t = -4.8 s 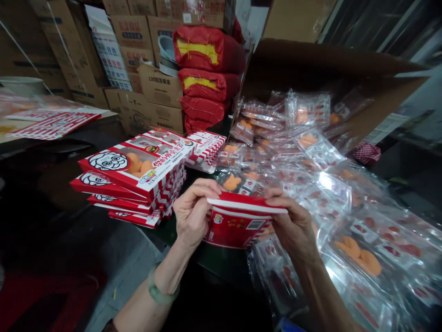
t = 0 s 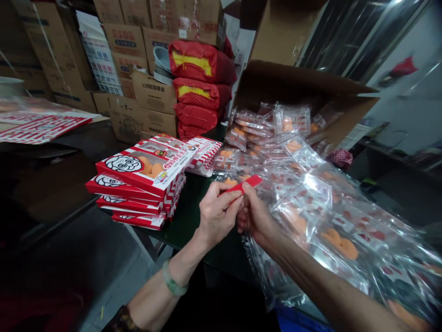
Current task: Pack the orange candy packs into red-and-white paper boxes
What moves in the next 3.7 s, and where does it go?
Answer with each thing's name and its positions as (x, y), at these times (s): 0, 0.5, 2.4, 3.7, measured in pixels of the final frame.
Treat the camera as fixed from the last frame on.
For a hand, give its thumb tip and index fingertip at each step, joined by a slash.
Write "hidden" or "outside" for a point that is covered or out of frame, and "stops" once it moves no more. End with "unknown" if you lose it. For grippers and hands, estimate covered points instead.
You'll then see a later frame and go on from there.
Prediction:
red-and-white paper box: (239, 191) (297, 236) (143, 160) (151, 152)
left hand: (239, 197)/(243, 194) (268, 268)/(265, 278) (125, 129)/(147, 146) (114, 115)/(108, 107)
right hand: (244, 183)/(240, 210) (288, 192)/(273, 194) (170, 148)/(166, 151) (194, 156)/(199, 157)

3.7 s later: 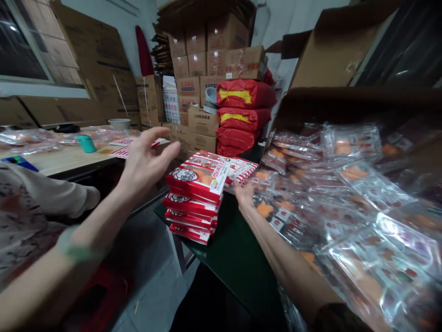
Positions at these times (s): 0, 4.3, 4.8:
red-and-white paper box: (200, 173) hidden (259, 156)
stack of red-and-white boxes: (195, 210) hidden (255, 169)

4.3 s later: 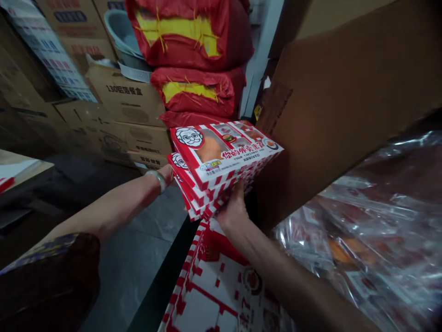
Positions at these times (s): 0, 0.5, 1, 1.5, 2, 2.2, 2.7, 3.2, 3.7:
red-and-white paper box: hidden hidden (217, 331) (219, 325) outside outside hidden hidden hidden

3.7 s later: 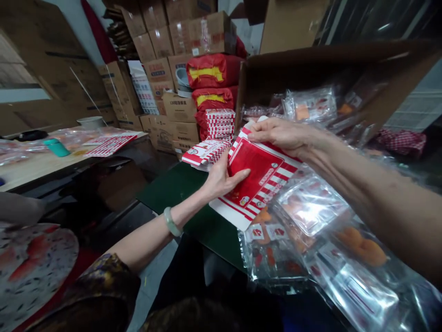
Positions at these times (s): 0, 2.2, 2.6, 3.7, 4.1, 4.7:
red-and-white paper box: (256, 177) (195, 175) (204, 188) (201, 173) (198, 169) (197, 170)
left hand: (248, 171)/(238, 150) (184, 183)/(198, 165) (197, 179)/(209, 175) (197, 165)/(192, 153) (189, 151)/(188, 150) (189, 154)/(192, 155)
right hand: (245, 140)/(251, 145) (205, 171)/(212, 169) (212, 180)/(219, 178) (217, 173)/(225, 160) (221, 156)/(227, 155) (218, 161)/(217, 161)

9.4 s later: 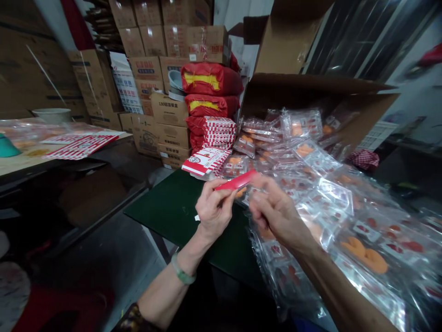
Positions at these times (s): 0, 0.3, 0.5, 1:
right hand: (254, 194)/(251, 180) (255, 187)/(265, 166) (250, 187)/(259, 170) (243, 180)/(251, 175)

